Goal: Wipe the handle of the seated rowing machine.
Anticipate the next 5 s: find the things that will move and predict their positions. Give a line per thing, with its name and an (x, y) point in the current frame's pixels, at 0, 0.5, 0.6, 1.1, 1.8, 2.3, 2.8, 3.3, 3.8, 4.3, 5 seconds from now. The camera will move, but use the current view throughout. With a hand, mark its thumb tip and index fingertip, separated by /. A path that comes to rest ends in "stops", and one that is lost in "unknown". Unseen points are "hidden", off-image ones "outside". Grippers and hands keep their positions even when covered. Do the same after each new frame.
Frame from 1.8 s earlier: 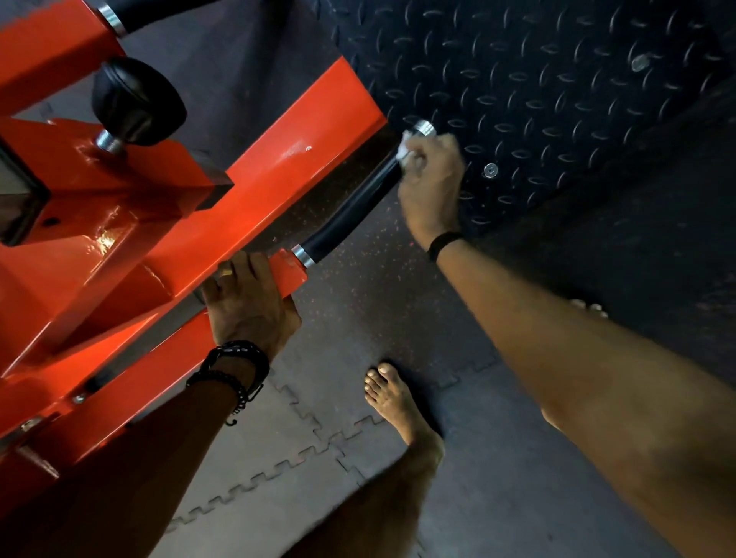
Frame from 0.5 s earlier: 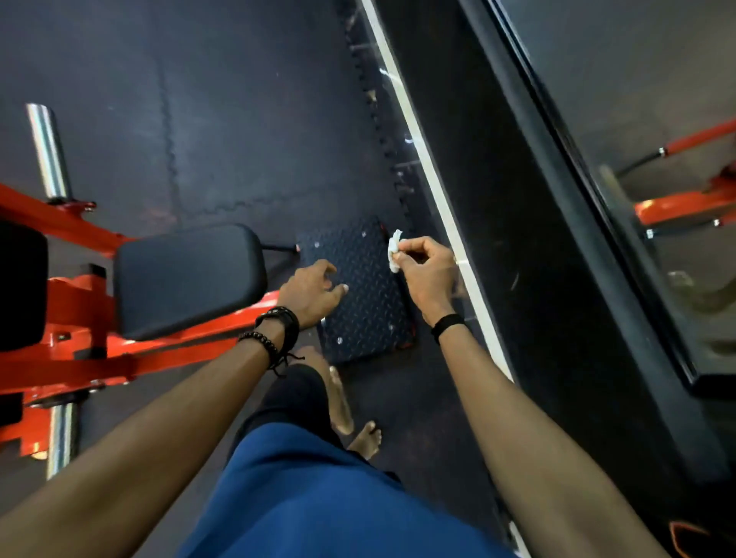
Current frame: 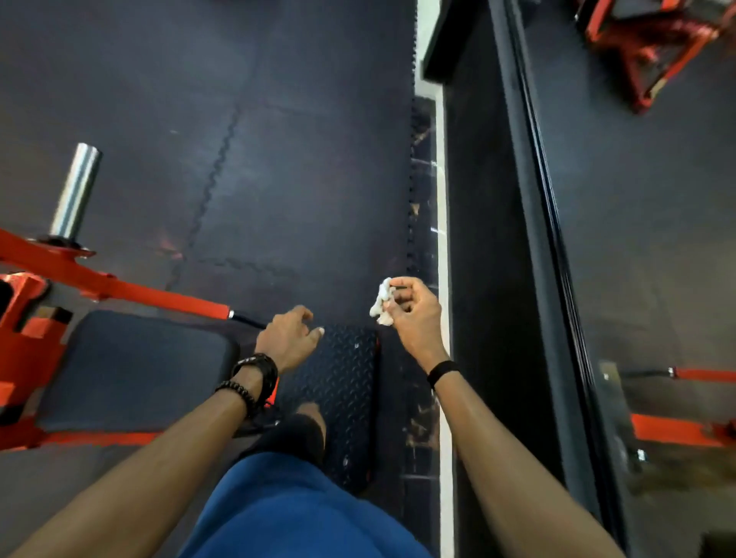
crumpled white wipe: (383, 301) (355, 195) (355, 179) (302, 133) (204, 159) (208, 216) hidden hidden hidden hidden hidden
orange lever arm with black handle: (213, 309) (213, 309) (213, 309) (213, 309) (213, 309) (213, 309) (218, 310) (219, 313) (221, 313) (221, 314) (226, 297)
left hand: (323, 329)/(311, 322) (301, 215)/(284, 212) (302, 204)/(285, 204) (303, 218)/(289, 229) (240, 208)/(236, 226) (276, 229)/(280, 246) (268, 292)/(276, 312) (274, 285)/(279, 309) (270, 278)/(271, 304) (256, 283)/(252, 310) (263, 276)/(260, 303)
right hand: (390, 303)/(389, 287) (359, 187)/(354, 183) (361, 175)/(355, 172) (298, 126)/(295, 123) (197, 158)/(198, 159) (197, 218)/(206, 214) (236, 296)/(221, 313) (220, 306)/(218, 313) (216, 299)/(212, 313) (222, 302)/(219, 320) (226, 286)/(225, 301)

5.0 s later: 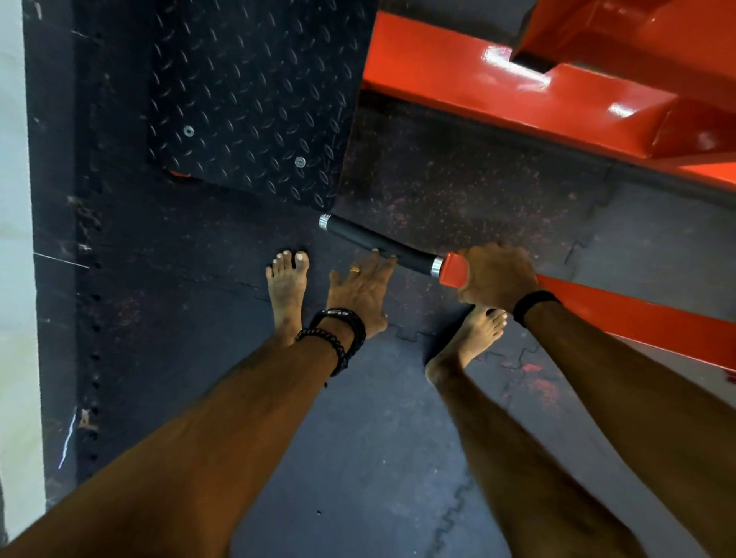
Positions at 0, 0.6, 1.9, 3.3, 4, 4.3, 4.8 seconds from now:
crumpled white wipe: hidden hidden (450, 145) (358, 143) (254, 8) (492, 138) (479, 157)
orange lever arm with black handle: (462, 273) (477, 230) (504, 172) (479, 188) (488, 88) (506, 98) (510, 110)
left hand: (378, 315)/(390, 253) (342, 277)/(357, 215) (319, 172)/(339, 110) (311, 136)/(322, 121) (227, 0)/(259, 7) (233, 21)/(259, 19) (235, 19)/(256, 9)
right hand: (461, 298)/(465, 266) (467, 260)/(475, 217) (449, 160)/(454, 153) (352, 143)/(363, 143) (240, 3)/outside (485, 137)/(493, 136) (461, 166)/(474, 167)

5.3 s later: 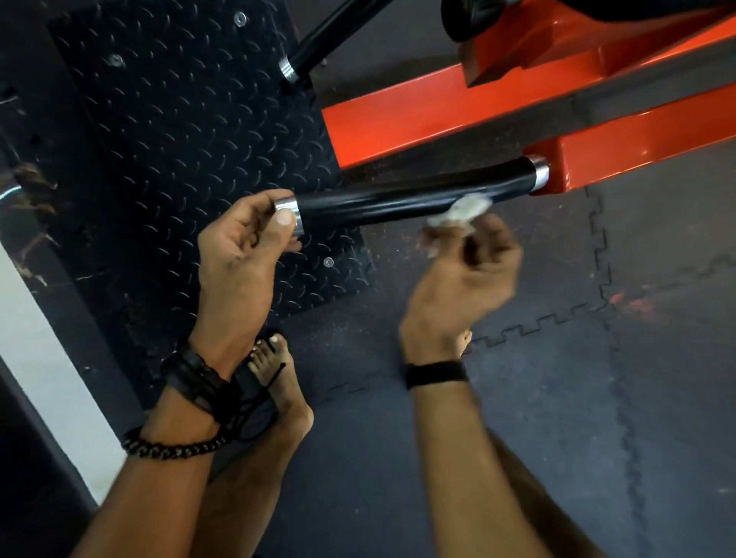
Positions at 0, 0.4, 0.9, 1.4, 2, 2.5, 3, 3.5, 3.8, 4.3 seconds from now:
crumpled white wipe: (462, 211) (321, 248) (402, 178) (418, 188) (437, 201) (510, 229) (447, 232) (499, 223) (400, 207) (344, 218)
orange lever arm with black handle: (569, 163) (564, 177) (583, 169) (571, 177) (551, 198) (577, 211) (569, 209) (557, 205) (554, 192) (569, 186)
left hand: (285, 213)/(291, 195) (285, 212)/(290, 194) (291, 214)/(302, 207) (290, 229)/(305, 221) (292, 236)/(304, 223) (288, 234)/(298, 221) (289, 233)/(297, 219) (305, 238)/(306, 222) (307, 239)/(308, 221) (311, 244)/(309, 222)
right hand: (464, 222)/(482, 217) (333, 237)/(338, 229) (416, 191)/(409, 181) (447, 177)/(461, 178) (431, 225)/(432, 211) (491, 245)/(499, 236) (411, 244)/(421, 213) (464, 227)/(483, 193) (405, 243)/(411, 211) (341, 257)/(345, 228)

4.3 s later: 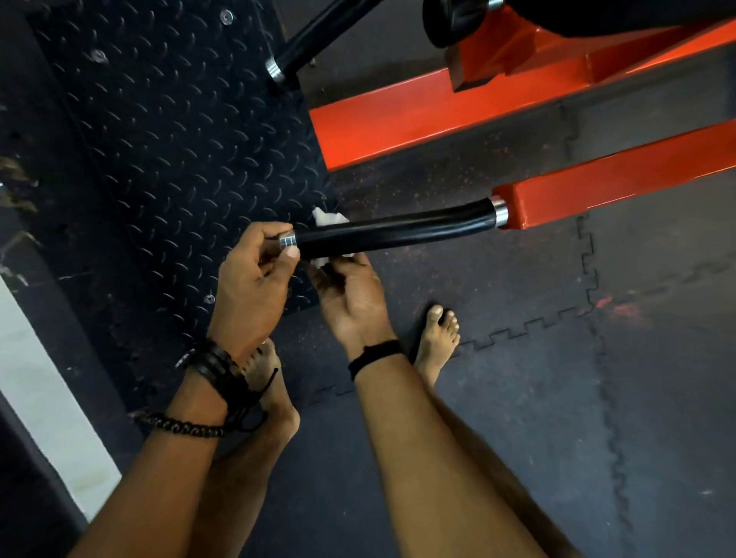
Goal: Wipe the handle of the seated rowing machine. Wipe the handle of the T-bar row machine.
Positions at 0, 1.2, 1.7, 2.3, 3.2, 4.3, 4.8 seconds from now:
crumpled white wipe: (328, 222) (420, 246) outside hidden hidden hidden hidden
orange lever arm with black handle: (529, 202) (504, 211) hidden hidden hidden hidden hidden
left hand: (293, 248)/(292, 226) (342, 260)/(332, 228) outside/(85, 475) unknown
right hand: (325, 260)/(329, 232) (413, 253)/(416, 241) unknown

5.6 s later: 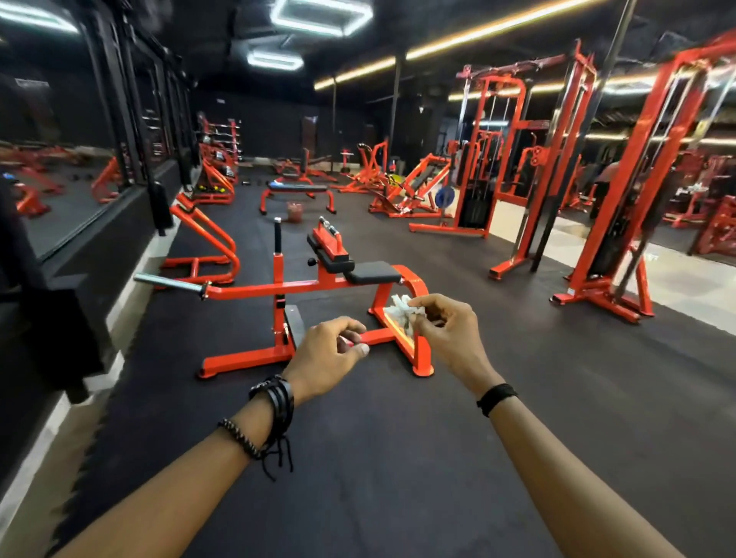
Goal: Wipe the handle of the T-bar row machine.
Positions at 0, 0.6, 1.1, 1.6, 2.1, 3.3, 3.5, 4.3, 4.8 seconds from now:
crumpled white wipe: (404, 313) (400, 241) (397, 218) (370, 213) (346, 228) (333, 230) (334, 228) (340, 235) (338, 240)
left hand: (365, 350)/(366, 336) (373, 263)/(371, 257) (373, 232)/(371, 229) (357, 227)/(356, 224) (340, 232)/(335, 233) (341, 239)/(336, 238) stops
right hand: (415, 318)/(408, 309) (405, 242)/(404, 238) (400, 217)/(399, 215) (373, 213)/(371, 211) (348, 227)/(346, 226) (333, 229)/(333, 229) (335, 228)/(335, 230) (337, 233)/(339, 233) (337, 240)/(337, 240)

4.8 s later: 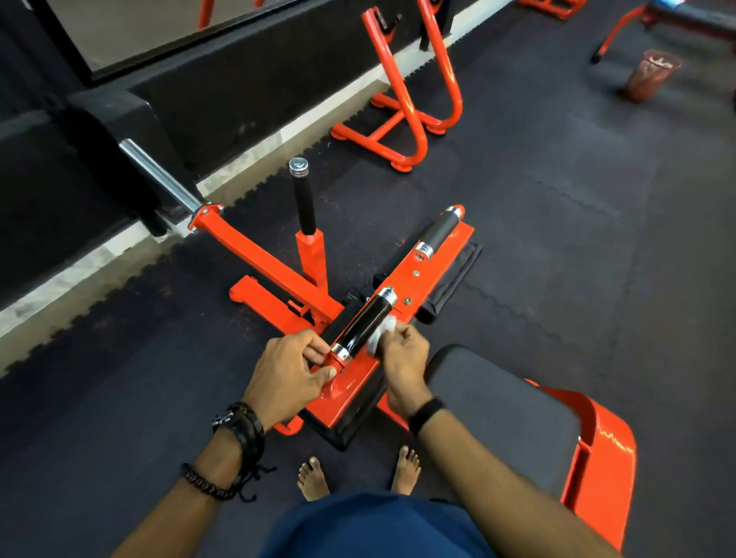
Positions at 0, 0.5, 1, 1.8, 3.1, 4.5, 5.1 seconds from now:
crumpled white wipe: (382, 334) (382, 332) (357, 309) (370, 347) (370, 299) (356, 302) (429, 221)
left hand: (335, 371)/(329, 357) (336, 370)/(329, 357) (336, 372)/(327, 358) (338, 372)/(326, 357) (337, 370)/(324, 360) (347, 357)/(333, 349) (401, 296)/(378, 298)
right hand: (380, 333)/(374, 335) (378, 337)/(376, 330) (370, 320)/(353, 310) (363, 354)/(359, 341) (358, 300)/(361, 300) (359, 287)/(360, 297) (433, 229)/(431, 228)

